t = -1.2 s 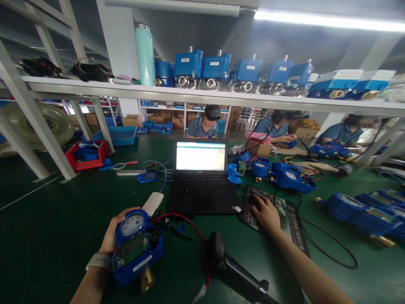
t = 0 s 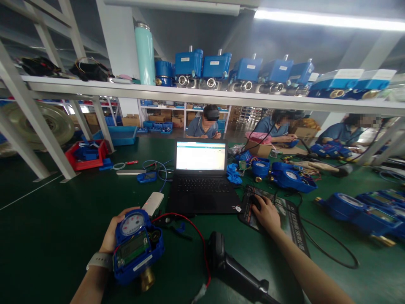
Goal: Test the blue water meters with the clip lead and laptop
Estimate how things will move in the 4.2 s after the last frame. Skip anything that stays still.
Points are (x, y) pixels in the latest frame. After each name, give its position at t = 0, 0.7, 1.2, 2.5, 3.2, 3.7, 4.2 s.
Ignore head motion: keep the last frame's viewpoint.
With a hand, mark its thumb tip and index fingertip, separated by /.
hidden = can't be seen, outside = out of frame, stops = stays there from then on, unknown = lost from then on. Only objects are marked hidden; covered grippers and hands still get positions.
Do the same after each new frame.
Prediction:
left hand: (129, 213)/(138, 209) (130, 213)/(138, 208) (129, 213)/(138, 208) (128, 213)/(138, 208) (129, 212)/(138, 208) (127, 211)/(135, 206) (116, 262)/(123, 253)

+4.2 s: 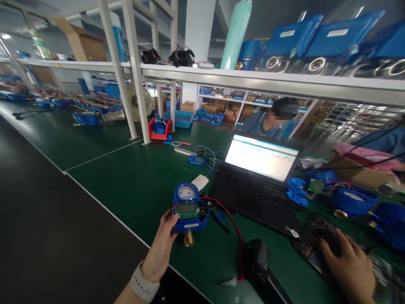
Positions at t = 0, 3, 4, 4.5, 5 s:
blue water meter with open housing: (189, 210) hidden hidden (190, 170) (190, 170)
black computer mouse: (328, 239) (335, 244) stops

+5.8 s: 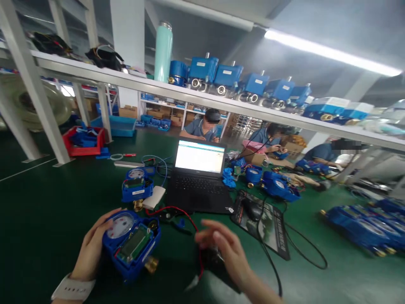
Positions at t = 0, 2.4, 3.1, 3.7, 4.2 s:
black handheld barcode scanner: (218, 263) (218, 263) (218, 263) (216, 256) outside
right hand: (211, 228)/(200, 224) (243, 207)/(244, 199) (242, 207)/(242, 200) (225, 274)/(216, 250) outside/(187, 298)

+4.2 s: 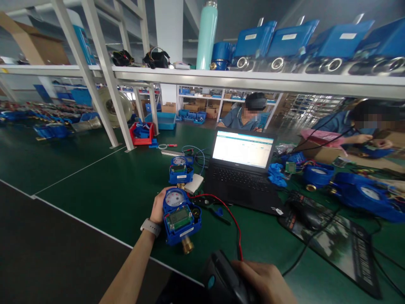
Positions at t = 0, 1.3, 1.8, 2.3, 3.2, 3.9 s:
black handheld barcode scanner: (229, 283) (263, 244) stops
black computer mouse: (306, 215) (300, 207) stops
left hand: (166, 188)/(176, 188) (166, 186)/(174, 187) (169, 187)/(174, 188) (170, 193)/(174, 190) stops
right hand: (233, 295)/(227, 277) (296, 209)/(299, 199) stops

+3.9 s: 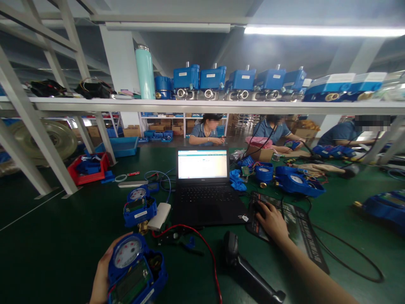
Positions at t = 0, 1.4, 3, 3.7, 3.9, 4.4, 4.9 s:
black handheld barcode scanner: (241, 265) (241, 265) (241, 265) outside outside (224, 280) (239, 264)
black computer mouse: (259, 209) (260, 207) (265, 216) (265, 216) (265, 216) (265, 216) (258, 212)
left hand: (125, 249)/(130, 238) (116, 242)/(130, 235) (116, 241)/(130, 234) (115, 245)/(131, 236) (115, 245)/(132, 236) (116, 244)/(131, 236) (119, 239)/(127, 240)
right hand: (259, 211)/(259, 202) (259, 210)/(258, 202) (247, 233)/(246, 231) unknown

